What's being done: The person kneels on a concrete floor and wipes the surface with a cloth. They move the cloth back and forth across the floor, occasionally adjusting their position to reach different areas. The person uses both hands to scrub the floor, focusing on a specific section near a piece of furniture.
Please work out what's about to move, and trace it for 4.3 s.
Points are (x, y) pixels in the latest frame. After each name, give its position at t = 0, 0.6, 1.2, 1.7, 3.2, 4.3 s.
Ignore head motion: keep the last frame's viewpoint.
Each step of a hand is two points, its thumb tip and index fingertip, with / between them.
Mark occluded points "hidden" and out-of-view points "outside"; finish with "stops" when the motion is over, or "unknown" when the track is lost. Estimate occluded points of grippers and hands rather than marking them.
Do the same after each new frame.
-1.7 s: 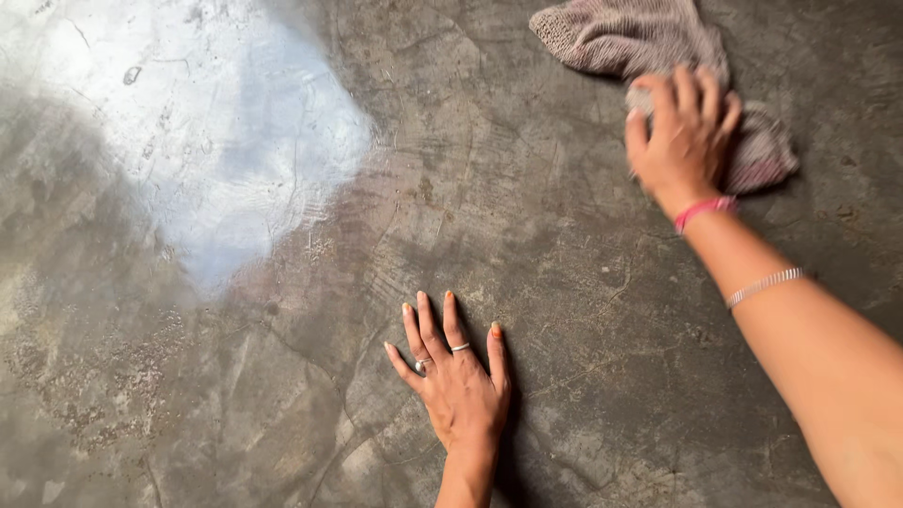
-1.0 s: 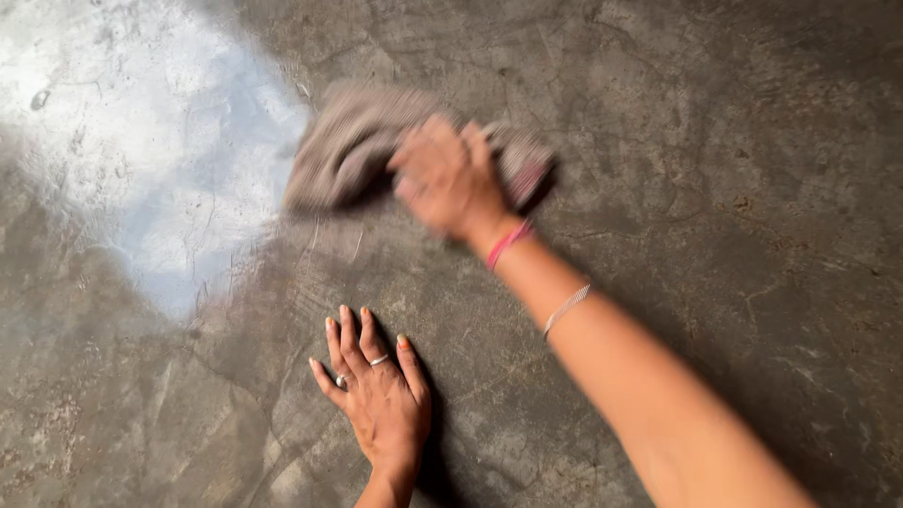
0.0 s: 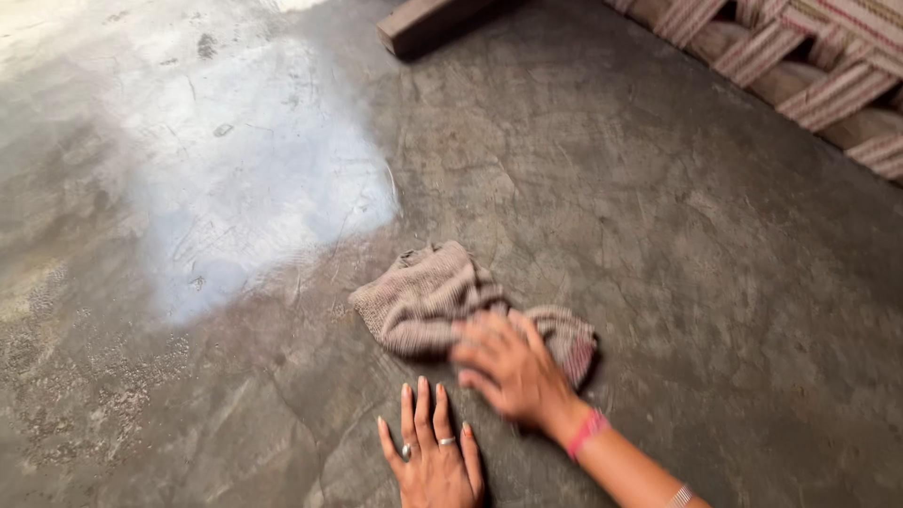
gray-pink woven cloth: (466, 313) (672, 202) (359, 276) (623, 206) (755, 346) (678, 307)
left hand: (466, 431)/(434, 391) (463, 428)/(431, 390) (454, 432)/(414, 391) (446, 434)/(406, 389) (454, 429)/(419, 385) (456, 427)/(421, 383)
right hand: (465, 373)/(462, 352) (623, 227)/(637, 206) (351, 330)/(349, 303) (584, 226)/(596, 203) (703, 384)/(716, 352) (635, 348)/(638, 312)

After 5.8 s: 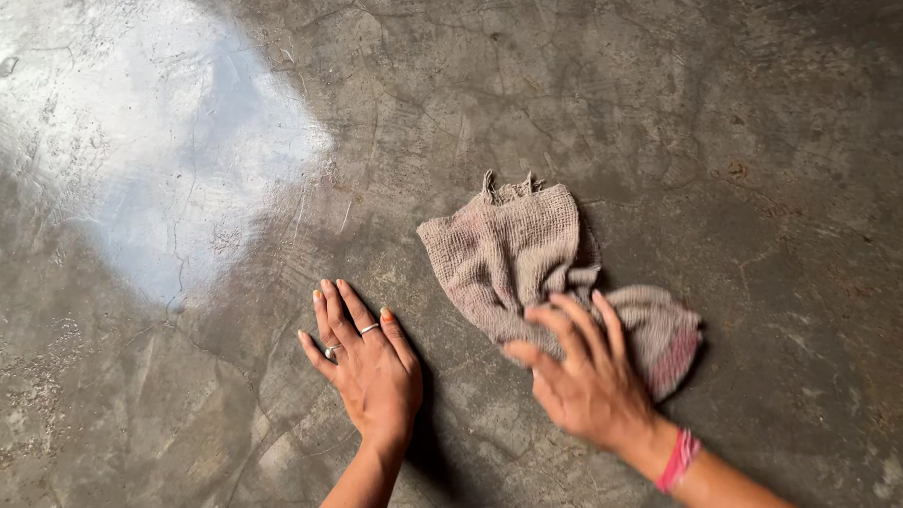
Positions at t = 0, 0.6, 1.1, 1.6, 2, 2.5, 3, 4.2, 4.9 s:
gray-pink woven cloth: (557, 289) (557, 126) (503, 291) (788, 152) (519, 332) (457, 385) (358, 306) (316, 323) (297, 348)
left hand: (384, 314)/(336, 283) (391, 309)/(344, 277) (396, 312)/(353, 275) (391, 310)/(348, 281) (427, 358)/(411, 321) (490, 364)/(414, 339) (395, 287)/(343, 237) (344, 322)/(316, 273) (347, 333)/(285, 294)
right hand: (538, 363)/(514, 338) (551, 186)/(536, 163) (515, 367)/(489, 349) (744, 208)/(744, 170) (509, 434)/(481, 390) (583, 372)/(571, 308) (578, 370)/(586, 292) (607, 382)/(588, 282) (612, 372)/(589, 276)

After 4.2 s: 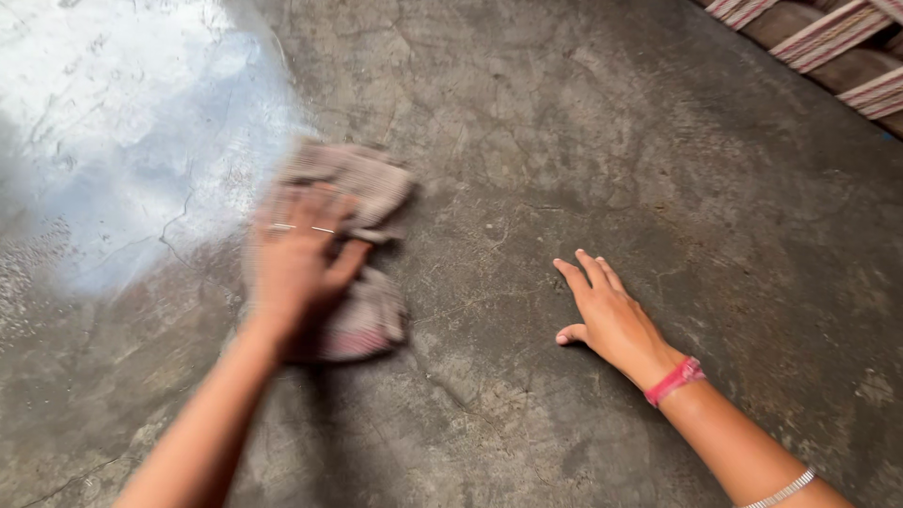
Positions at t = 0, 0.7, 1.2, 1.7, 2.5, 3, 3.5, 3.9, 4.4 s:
gray-pink woven cloth: (332, 247) (307, 266) (501, 315) (191, 242) (556, 375) (449, 217) (311, 210) (510, 305) (590, 265)
left hand: (356, 251)/(344, 205) (353, 266)/(312, 216) (525, 358)/(535, 306) (210, 254)/(196, 218) (591, 432)/(590, 373) (470, 248)/(468, 205) (344, 217)/(321, 189) (543, 280)/(549, 270) (609, 283)/(616, 260)
right hand: (561, 342)/(559, 259) (565, 336)/(560, 255) (587, 330)/(580, 271) (583, 329)/(572, 256) (615, 314)/(616, 260) (608, 320)/(615, 262) (605, 315)/(614, 255) (552, 333)/(565, 275) (545, 314)/(566, 259)

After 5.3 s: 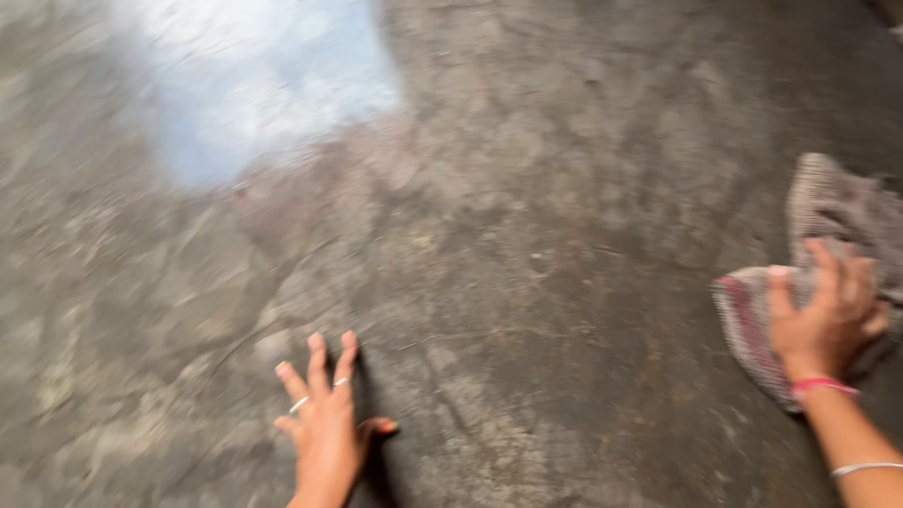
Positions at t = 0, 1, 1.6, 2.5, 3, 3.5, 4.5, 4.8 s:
gray-pink woven cloth: (825, 275) (307, 400) (222, 333) (74, 425) (129, 312) (327, 207) outside outside
left hand: (390, 425)/(348, 331) (192, 457)/(154, 362) outside outside outside outside outside outside
right hand: (777, 272)/(813, 251) (256, 466)/(234, 414) (200, 397)/(170, 330) (39, 505)/(1, 448) (97, 350)/(79, 309) (285, 177)/(320, 147) outside outside

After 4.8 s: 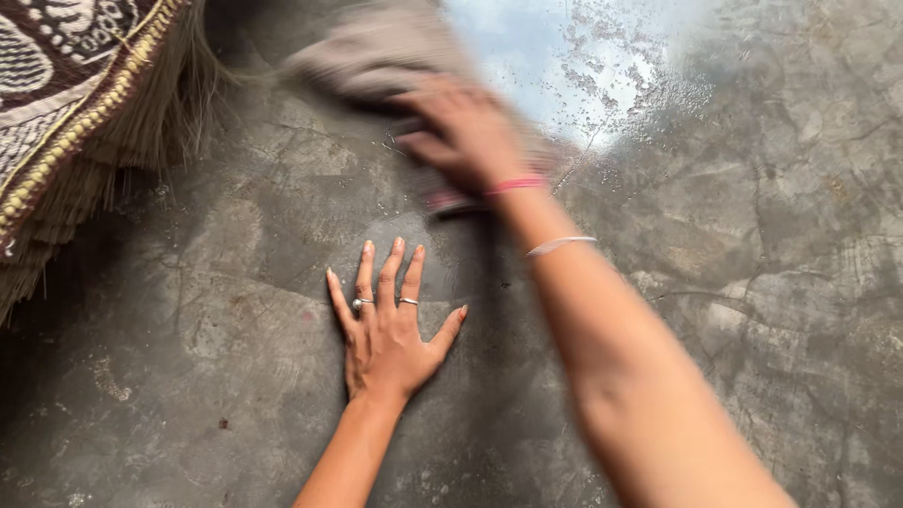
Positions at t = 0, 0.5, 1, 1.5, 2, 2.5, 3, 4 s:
gray-pink woven cloth: (423, 99) (703, 140) (230, 211) (117, 295) (520, 119) (835, 181) (462, 286) (887, 315)
left hand: (463, 312)/(416, 246) (460, 314)/(410, 252) (322, 256)/(312, 191) (372, 294)/(309, 212) (376, 357)/(349, 239) (362, 323)/(352, 211) (350, 322)/(341, 216) (361, 306)/(359, 204)
right hand: (404, 142)/(403, 94) (634, 154)/(665, 117) (202, 305)/(195, 256) (175, 355)/(125, 316) (515, 155)/(510, 114) (820, 199)/(838, 179) (434, 361)/(414, 306) (897, 292)/outside

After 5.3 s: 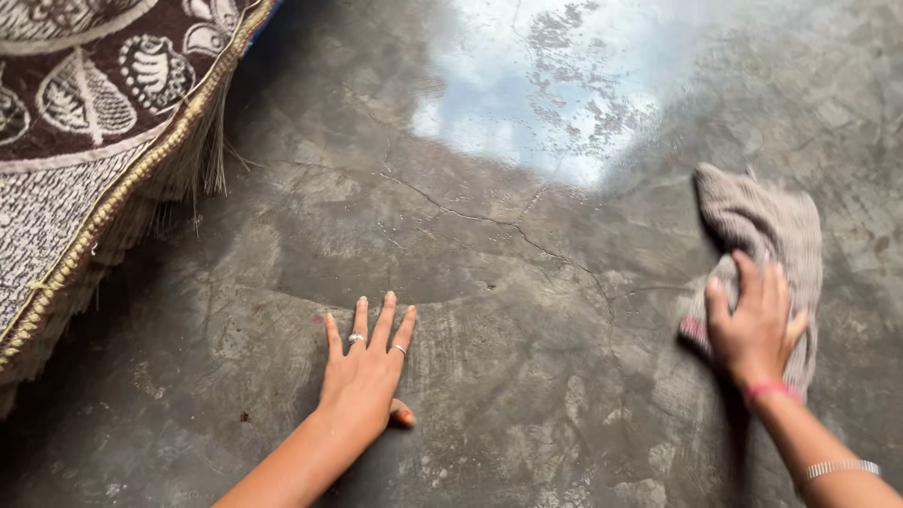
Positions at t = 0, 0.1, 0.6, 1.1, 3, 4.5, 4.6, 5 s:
gray-pink woven cloth: (759, 275) (731, 291) (572, 341) (586, 336) hidden hidden outside (792, 495)
left hand: (411, 423)/(408, 306) (418, 417)/(405, 305) (439, 396)/(419, 315) (448, 385)/(429, 305) (517, 497)/(594, 420) (553, 471)/(620, 410) (547, 477)/(615, 410) (560, 441)/(601, 401)
right hand: (705, 284)/(735, 252) (675, 312)/(707, 274) (534, 415)/(532, 354) (550, 409)/(547, 349) unknown

